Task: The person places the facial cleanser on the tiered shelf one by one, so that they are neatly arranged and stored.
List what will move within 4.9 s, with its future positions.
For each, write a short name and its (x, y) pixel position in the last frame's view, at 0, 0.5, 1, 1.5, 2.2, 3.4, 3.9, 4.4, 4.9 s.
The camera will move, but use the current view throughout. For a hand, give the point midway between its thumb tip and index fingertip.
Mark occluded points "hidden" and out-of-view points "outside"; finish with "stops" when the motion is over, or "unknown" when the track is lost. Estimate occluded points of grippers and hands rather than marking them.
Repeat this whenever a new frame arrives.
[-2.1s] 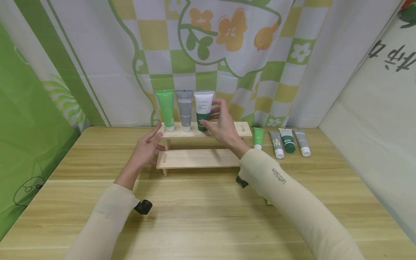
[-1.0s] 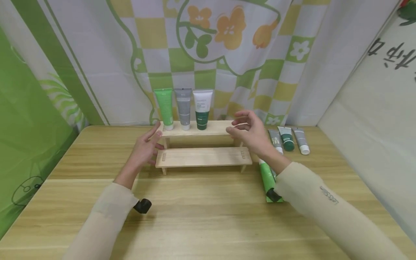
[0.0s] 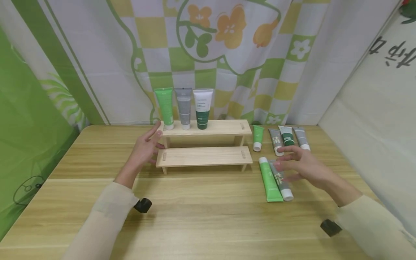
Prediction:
gray tube with large white characters: (281, 182) (281, 182) (281, 182) (281, 181) (280, 180) (279, 173) (271, 159) (258, 142) (245, 121)
right hand: (279, 157) (286, 168) (285, 173) (283, 175) (281, 176) (281, 168) (274, 156) (262, 139) (249, 121)

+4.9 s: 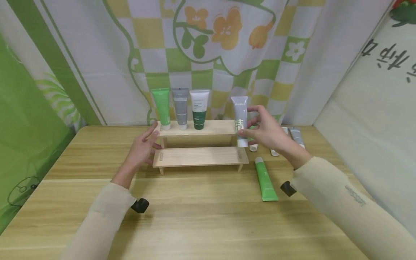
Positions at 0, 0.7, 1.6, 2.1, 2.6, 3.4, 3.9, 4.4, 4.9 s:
gray tube with large white characters: (241, 121) (227, 108) (218, 106) stops
right hand: (245, 121) (231, 110) (222, 107) (221, 109) (222, 109) (224, 114) (239, 124) (259, 136) (269, 151)

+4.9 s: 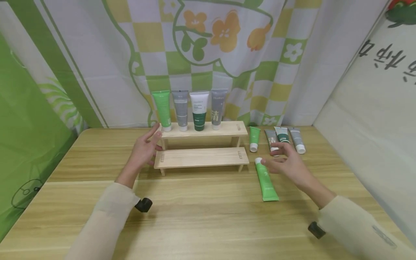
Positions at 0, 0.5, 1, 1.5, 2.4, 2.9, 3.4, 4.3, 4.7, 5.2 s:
long green tube with white cap: (266, 181) (266, 181) (266, 180) (264, 179) (265, 179) (270, 170) (273, 165) (275, 153) (279, 144) (276, 133)
right hand: (269, 151) (268, 163) (267, 169) (264, 171) (263, 171) (269, 163) (272, 157) (281, 150) (285, 139) (279, 127)

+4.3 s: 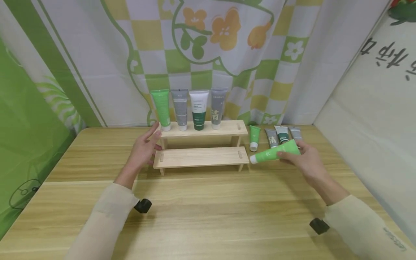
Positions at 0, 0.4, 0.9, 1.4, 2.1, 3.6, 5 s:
long green tube with white cap: (275, 152) (280, 144) (276, 133) (266, 120) (249, 111) (237, 107) (236, 107)
right hand: (281, 149) (285, 138) (280, 126) (268, 113) (251, 103) (238, 99) (238, 99)

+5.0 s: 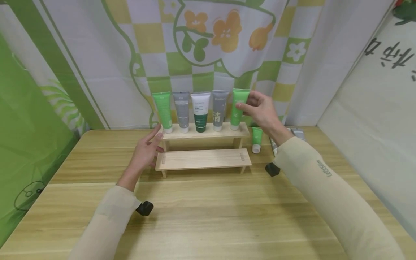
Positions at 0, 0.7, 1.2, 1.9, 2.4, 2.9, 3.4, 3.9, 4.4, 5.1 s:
right hand: (240, 101) (240, 105) (254, 112) (291, 130) (306, 136) (310, 139) (307, 140) (301, 143) stops

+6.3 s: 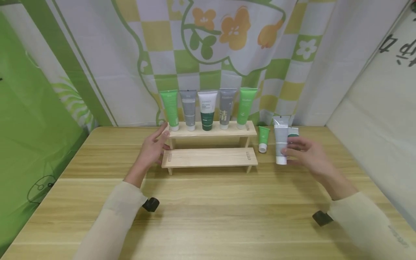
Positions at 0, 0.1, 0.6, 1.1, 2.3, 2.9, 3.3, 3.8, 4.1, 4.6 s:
small gray tube with white cap: (281, 139) (277, 140) (249, 146) (221, 149) (184, 141) (176, 143) stops
right hand: (285, 146) (281, 147) (255, 152) (228, 154) (190, 146) (183, 146) stops

